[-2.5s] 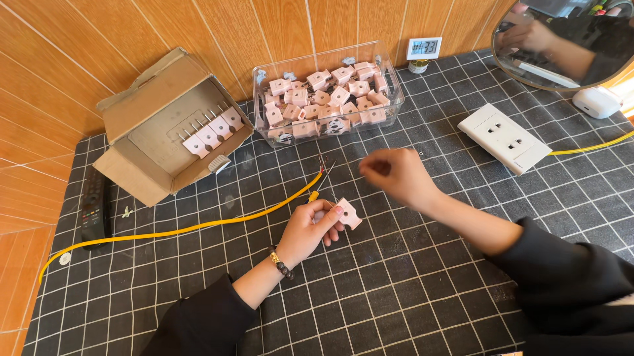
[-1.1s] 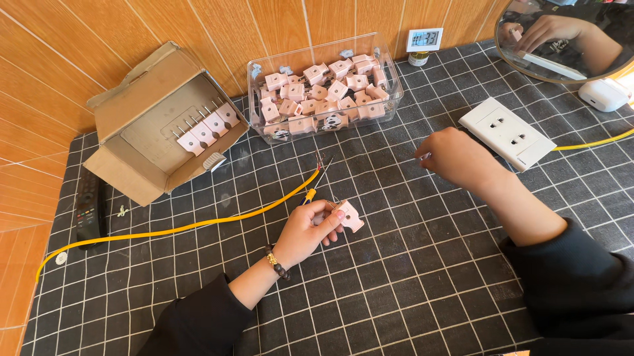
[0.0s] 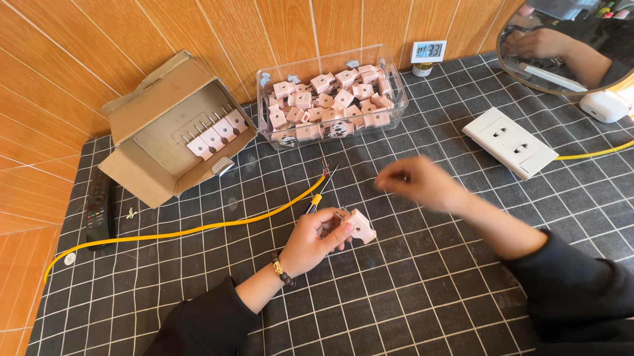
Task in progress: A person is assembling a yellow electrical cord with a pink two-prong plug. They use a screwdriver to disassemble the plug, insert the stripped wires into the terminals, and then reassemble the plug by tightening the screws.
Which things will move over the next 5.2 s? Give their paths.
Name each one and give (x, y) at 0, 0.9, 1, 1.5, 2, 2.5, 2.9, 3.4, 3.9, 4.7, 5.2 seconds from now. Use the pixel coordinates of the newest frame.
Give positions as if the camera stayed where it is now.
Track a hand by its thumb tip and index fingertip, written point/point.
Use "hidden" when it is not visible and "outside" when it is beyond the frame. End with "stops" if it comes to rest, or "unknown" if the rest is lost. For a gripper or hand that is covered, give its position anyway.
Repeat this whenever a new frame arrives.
pink two-prong plug: (360, 226) (358, 226) (355, 223) (355, 218) (355, 222) (356, 222) (355, 220) (379, 170) (380, 169) (380, 173) (380, 176)
yellow-handled screwdriver: (317, 199) (317, 199) (317, 199) (317, 199) (317, 199) (317, 199) (317, 199) (325, 200) (332, 198) (331, 201) (331, 204)
left hand: (353, 226)/(354, 225) (351, 225)/(348, 228) (349, 222)/(346, 225) (349, 222)/(346, 223) (353, 226)/(350, 224) (354, 228)/(350, 220) (352, 222)/(347, 221) (319, 212)/(321, 198) (333, 210)/(334, 203) (326, 209)/(330, 210) (327, 207)/(329, 205)
right hand: (380, 183)/(377, 184) (362, 211)/(354, 218) (359, 209)/(349, 216) (357, 234)/(351, 217) (358, 239)/(350, 220) (357, 242)/(352, 222) (355, 238)/(352, 225) (374, 179)/(377, 170) (374, 177)/(376, 169) (374, 186)/(386, 175) (375, 188)/(388, 178)

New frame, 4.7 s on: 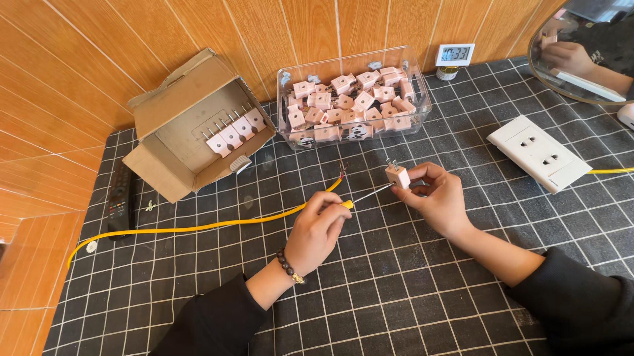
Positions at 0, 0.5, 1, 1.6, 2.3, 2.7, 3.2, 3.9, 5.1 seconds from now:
left hand: (342, 212)/(346, 213) (343, 210)/(345, 207) (339, 209)/(342, 197) (341, 206)/(346, 197) (349, 213)/(353, 206) (343, 211)/(339, 187) (336, 206)/(344, 201) (322, 195)/(339, 188) (345, 209)/(353, 203)

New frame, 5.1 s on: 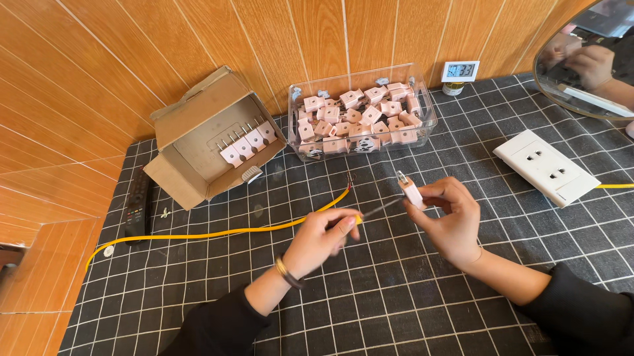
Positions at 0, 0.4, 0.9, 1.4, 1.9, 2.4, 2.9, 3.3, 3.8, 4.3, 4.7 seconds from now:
pink two-prong plug: (411, 193) (413, 198) (407, 198) (397, 208) (286, 177) (217, 161) (218, 163) (220, 165) stops
yellow-handled screwdriver: (357, 220) (356, 229) (361, 221) (345, 224) stops
pink two-prong plug: hidden hidden hidden hidden hidden hidden hidden hidden hidden (379, 100) (388, 236)
left hand: (353, 220)/(361, 214) (354, 223)/(371, 216) (357, 229)/(362, 218) (359, 227)/(356, 200) (283, 180)/(283, 173) (216, 160)/(210, 152) (222, 165)/(202, 141) (294, 122)/(300, 125) (328, 108)/(331, 109) (355, 121)/(357, 115) (374, 242)/(387, 231)
right hand: (402, 201)/(418, 193) (408, 203)/(421, 198) (401, 209)/(410, 200) (390, 218)/(399, 207) (382, 238)/(378, 215) (382, 238)/(380, 233) (381, 241)/(379, 240) (379, 248)/(376, 245) (380, 250)/(377, 249) (385, 238)/(379, 228) (398, 240)/(373, 217)

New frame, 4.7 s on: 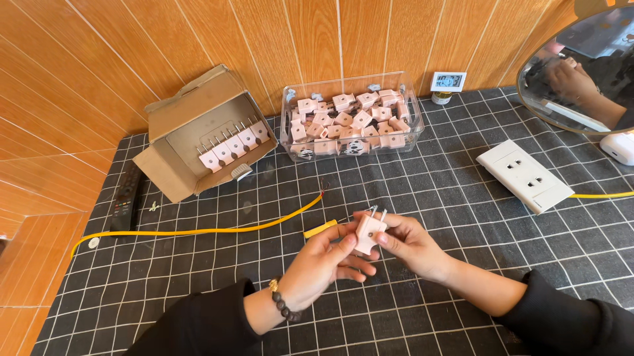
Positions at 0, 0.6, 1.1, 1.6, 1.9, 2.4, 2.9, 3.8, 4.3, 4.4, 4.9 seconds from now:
yellow-handled screwdriver: (328, 225) (334, 222) (350, 223) (349, 222) (335, 205) (340, 216) (342, 218) (340, 216) stops
pink two-prong plug: (369, 233) (390, 196) (387, 191) (389, 196) (391, 189) (387, 196) (386, 195) (397, 192) (396, 193) stops
left hand: (355, 239)/(369, 229) (319, 232)/(332, 222) (349, 229)/(354, 214) (346, 230)/(351, 217) (329, 216)/(340, 207) (339, 225)/(344, 216) (338, 225)/(348, 216) (334, 220)/(343, 211) (338, 219)/(344, 208) (332, 217)/(341, 212) (322, 210)/(336, 211)
right hand: (378, 237)/(356, 215) (394, 185)/(381, 185) (399, 189)/(380, 177) (380, 204)/(377, 195) (390, 188)/(377, 186) (397, 191)/(375, 187) (390, 197)/(380, 183) (399, 202)/(398, 178) (396, 199)/(395, 179) stops

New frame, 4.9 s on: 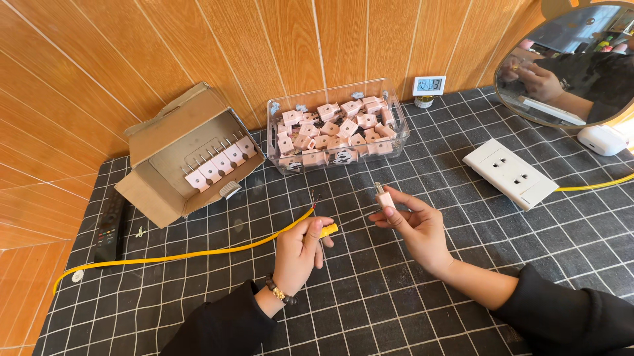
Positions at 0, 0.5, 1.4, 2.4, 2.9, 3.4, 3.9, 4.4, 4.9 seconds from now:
pink two-prong plug: (385, 202) (386, 202) (383, 201) (381, 203) (381, 203) (383, 200) (382, 199) (392, 197) (414, 180)
left hand: (316, 222)/(329, 222) (318, 223)/(331, 223) (331, 229)/(332, 213) (319, 222)/(329, 224) (326, 225)/(331, 216) (329, 227)/(333, 211) (327, 225)/(331, 219) (333, 231)/(330, 215) (330, 232)/(330, 213)
right hand: (387, 209)/(384, 187) (385, 207)/(383, 188) (383, 206)/(381, 187) (382, 208)/(378, 190) (381, 207)/(379, 189) (384, 204)/(380, 187) (383, 202)/(380, 187) (386, 207)/(386, 184) (411, 189)/(415, 167)

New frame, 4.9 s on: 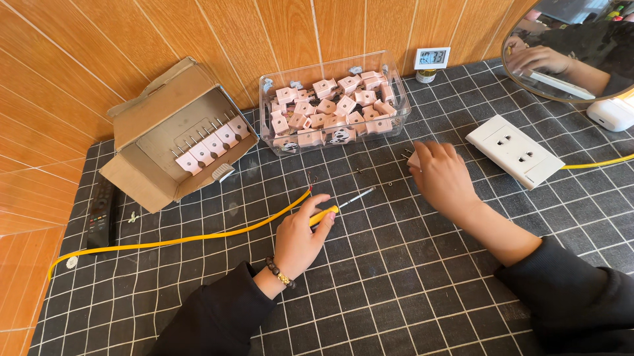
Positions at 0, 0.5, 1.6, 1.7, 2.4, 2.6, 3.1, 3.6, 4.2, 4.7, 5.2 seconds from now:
yellow-handled screwdriver: (332, 211) (324, 200) (324, 204) (324, 204) (331, 199) (330, 200) (325, 230) (344, 262) (339, 251) (338, 261) (334, 256)
pink two-prong plug: (415, 160) (421, 163) (421, 163) (421, 163) (421, 163) (419, 159) (377, 207) (359, 231) (364, 214) (365, 213) (385, 173)
left hand: (329, 215)/(327, 195) (318, 224)/(333, 193) (320, 222)/(336, 197) (320, 222)/(336, 197) (319, 217)/(335, 197) (319, 216)/(334, 196) (348, 229)/(350, 226) (361, 249)/(354, 216) (350, 241)/(339, 211) (358, 251)/(347, 217) (353, 243)/(343, 208)
right hand: (411, 170)/(417, 146) (375, 228)/(385, 191) (362, 236)/(369, 189) (362, 231)/(366, 186) (365, 215)/(368, 182) (401, 178)/(403, 153) (369, 207)/(364, 196) (359, 227)/(350, 215) (368, 222)/(353, 202) (369, 213)/(357, 208) (389, 177)/(383, 173)

